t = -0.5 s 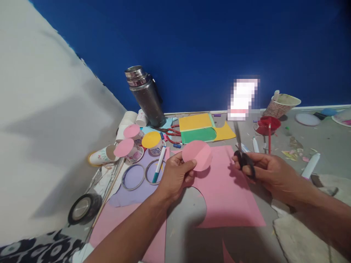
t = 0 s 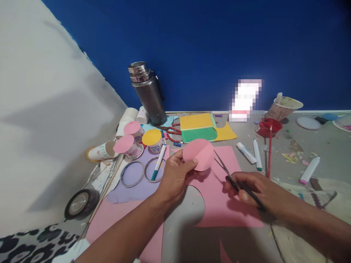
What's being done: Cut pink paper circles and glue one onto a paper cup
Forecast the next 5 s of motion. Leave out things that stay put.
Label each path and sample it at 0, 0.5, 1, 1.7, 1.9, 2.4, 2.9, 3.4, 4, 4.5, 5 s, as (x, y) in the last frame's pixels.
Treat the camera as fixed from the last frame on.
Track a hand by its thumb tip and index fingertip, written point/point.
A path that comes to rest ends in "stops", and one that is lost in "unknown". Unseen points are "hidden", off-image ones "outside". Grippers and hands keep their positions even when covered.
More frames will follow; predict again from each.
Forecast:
pink paper circle: (199, 154) (201, 159) (201, 160) (199, 158) (199, 159) (201, 160) (200, 161) (201, 162) (201, 164) (201, 165) (196, 158)
black-handled scissors: (237, 170) (230, 187) (231, 188) (229, 189) (229, 190) (230, 191) (230, 191) (230, 193) (229, 193) (229, 194) (235, 190)
left hand: (201, 159)/(198, 152) (203, 165)/(200, 156) (202, 161)/(202, 158) (200, 159)/(201, 161) (201, 159)/(201, 161) (202, 160)/(201, 164) (201, 162)/(202, 165) (201, 163)/(202, 166) (199, 166)/(201, 170) (201, 167)/(203, 173) (198, 161)/(199, 163)

